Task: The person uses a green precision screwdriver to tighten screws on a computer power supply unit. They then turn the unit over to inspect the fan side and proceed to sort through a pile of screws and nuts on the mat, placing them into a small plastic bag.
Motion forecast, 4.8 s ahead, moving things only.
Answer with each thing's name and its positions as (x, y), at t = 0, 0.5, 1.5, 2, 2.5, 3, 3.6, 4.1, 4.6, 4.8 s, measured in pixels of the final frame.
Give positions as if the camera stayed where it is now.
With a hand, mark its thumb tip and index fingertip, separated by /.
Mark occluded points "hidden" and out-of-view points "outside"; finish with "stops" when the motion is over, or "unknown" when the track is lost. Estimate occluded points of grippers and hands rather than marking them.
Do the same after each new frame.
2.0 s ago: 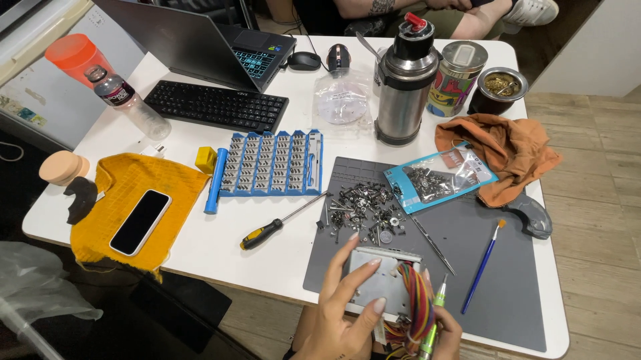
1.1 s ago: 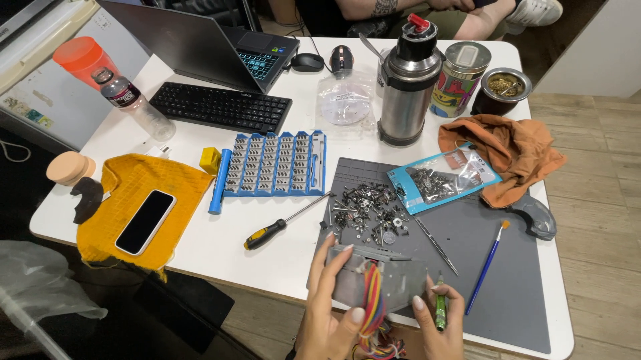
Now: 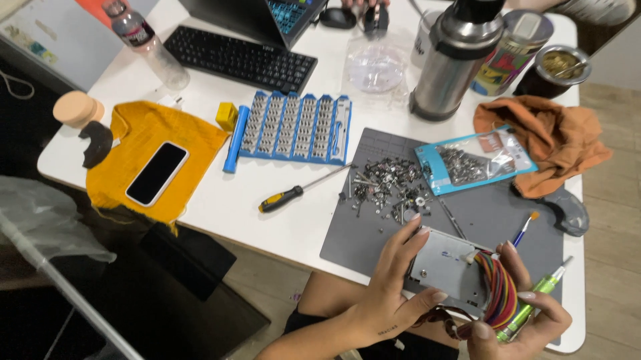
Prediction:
gray metal power supply with colored cables: (448, 272) (440, 256) (456, 256) (462, 257) (464, 257) (463, 258) (462, 255) (458, 257) (463, 257) (472, 260)
green precision screwdriver: (532, 302) (526, 283) (529, 302) (534, 294) (530, 295) (528, 295) (529, 294) (527, 295) (536, 297) (583, 319)
left hand: (439, 290)/(426, 231) (363, 237)/(363, 229) (481, 291)/(503, 289) (481, 287)/(505, 289) (496, 290)/(522, 290) (496, 293)/(522, 292) (489, 285)/(513, 287) (497, 299)/(516, 296) (494, 283)/(519, 273) (491, 282)/(516, 277)
right hand: (480, 311)/(523, 298) (489, 283)/(525, 278) (477, 308)/(519, 297) (484, 306)/(523, 291) (483, 305)/(518, 292) (481, 307)/(518, 294) (481, 305)/(518, 290) (481, 308)/(516, 288) (481, 312)/(526, 288) (518, 325)/(576, 310)

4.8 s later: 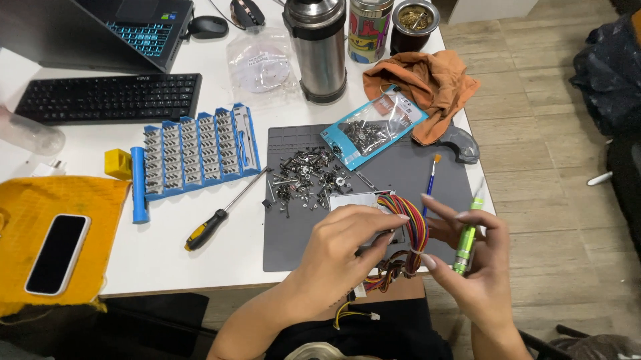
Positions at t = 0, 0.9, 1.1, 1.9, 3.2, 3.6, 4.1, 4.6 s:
green precision screwdriver: (468, 232) (458, 246) (436, 256) (489, 265) (465, 262) stops
left hand: (389, 231)/(402, 219) (382, 230)/(388, 218) (377, 225)/(386, 216) (388, 225)/(394, 217) (391, 232)/(401, 236) (383, 224)/(400, 232) (392, 241)/(400, 245) (388, 228)/(393, 237)
right hand: (425, 259)/(460, 227) (392, 259)/(444, 243) (392, 266)/(430, 250) (441, 283)/(478, 276) (427, 278)/(455, 270) stops

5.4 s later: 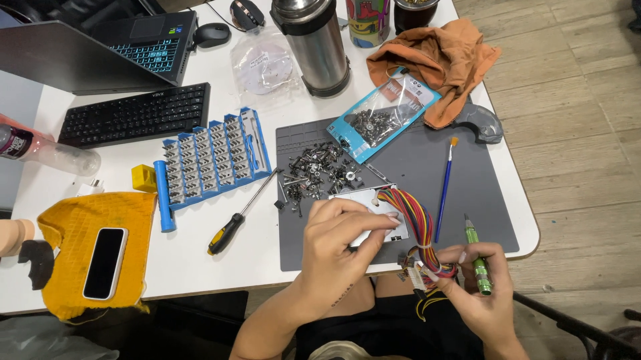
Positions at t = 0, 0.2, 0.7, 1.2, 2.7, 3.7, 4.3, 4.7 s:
green precision screwdriver: (477, 257) (476, 258) (475, 260) (475, 259) (495, 261) (481, 269) (456, 241) (437, 223)
left hand: (387, 225)/(395, 226) (381, 225)/(396, 229) (380, 227)/(394, 234) (396, 230)/(405, 230) (392, 256)/(403, 251) (393, 240)/(400, 234) (391, 236)/(399, 218) (391, 234)/(395, 216)
right hand: (437, 277)/(464, 265) (438, 277)/(463, 265) (435, 278)/(462, 267) (435, 280)/(463, 268) (447, 293)/(483, 268) (468, 273)/(464, 244) (432, 243)/(430, 232) (405, 226)/(410, 222)

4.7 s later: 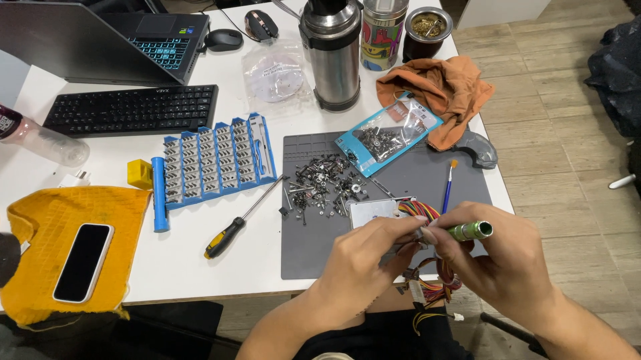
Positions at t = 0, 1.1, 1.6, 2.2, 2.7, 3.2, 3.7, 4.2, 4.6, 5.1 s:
gray metal power supply with colored cables: (386, 223) (391, 224) (393, 232) (392, 226) (390, 224) (380, 230) (351, 232) (349, 231) (353, 232) (363, 228)
green precision screwdriver: (463, 232) (461, 222) (454, 230) (444, 239) (435, 231) (449, 237) (464, 238) (452, 232) (441, 228) (442, 235)
left hand: (411, 242)/(421, 224) (405, 249)/(413, 235) (427, 247)/(411, 235) (411, 236)/(422, 228) (420, 237)/(425, 228) (409, 254)/(396, 232) (413, 237)/(400, 229) (428, 238)/(400, 229) (420, 242)/(408, 220) (421, 237)/(418, 220)
right hand: (432, 234)/(436, 230) (430, 229)/(434, 223) (418, 220)/(467, 249) (447, 255)/(432, 230) (454, 234)/(458, 228) (472, 237)/(484, 234) (462, 246)/(477, 224) (454, 232)/(513, 226) (452, 240)/(475, 228) (456, 246)/(485, 244)

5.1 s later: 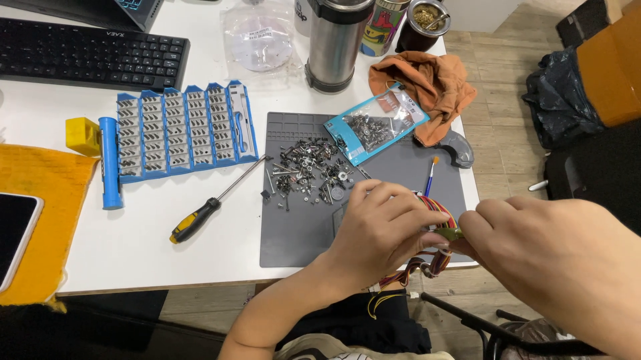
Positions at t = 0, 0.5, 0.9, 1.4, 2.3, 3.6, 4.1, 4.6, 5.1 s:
gray metal power supply with colored cables: (383, 224) (380, 223) (377, 224) (377, 225) (380, 228) (369, 219) (368, 224) (373, 221) (376, 223)
green precision screwdriver: (451, 234) (452, 233) (446, 233) (446, 234) (440, 230) (466, 234) hidden hidden hidden
left hand: (448, 238)/(445, 221) (448, 242)/(444, 222) (445, 235)/(433, 224) (445, 239)/(423, 230) (448, 247)/(429, 225) (410, 239)/(405, 227) (406, 241)/(402, 225) (412, 239)/(402, 227) (415, 241)/(406, 231)
right hand: (465, 246)/(494, 245) (503, 241)/(490, 241) (485, 244)/(475, 238) (482, 245)/(474, 236) (500, 234)/(475, 234) (472, 234)/(507, 243) (474, 240)/(464, 235) (447, 233)/(470, 255) (454, 250)/(462, 263)

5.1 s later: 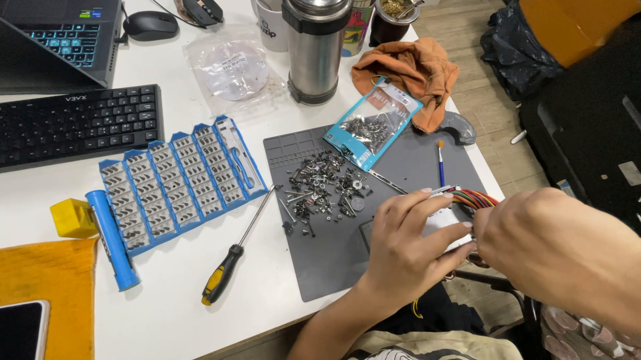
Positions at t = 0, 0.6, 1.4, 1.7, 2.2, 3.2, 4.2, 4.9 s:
gray metal power supply with colored cables: (429, 228) (423, 233) (466, 230) (468, 237) (465, 275) (406, 268) (405, 268) (420, 235)
green precision screwdriver: hidden hidden (469, 182) (434, 172) (441, 182) stops
left hand: (475, 237)/(466, 230) (472, 240)/(466, 228) (480, 246)/(481, 174) (482, 256)/(491, 180) (457, 320)/(383, 257) (381, 311)/(333, 253) (336, 268)/(359, 248) (357, 257)/(348, 240)
right hand: (508, 233)/(519, 243) (487, 219)/(510, 221) (480, 186)/(477, 178) (445, 178)/(443, 169) (465, 202)/(437, 173) (449, 291)/(450, 226) (445, 330)/(474, 247) (485, 239)/(466, 194)

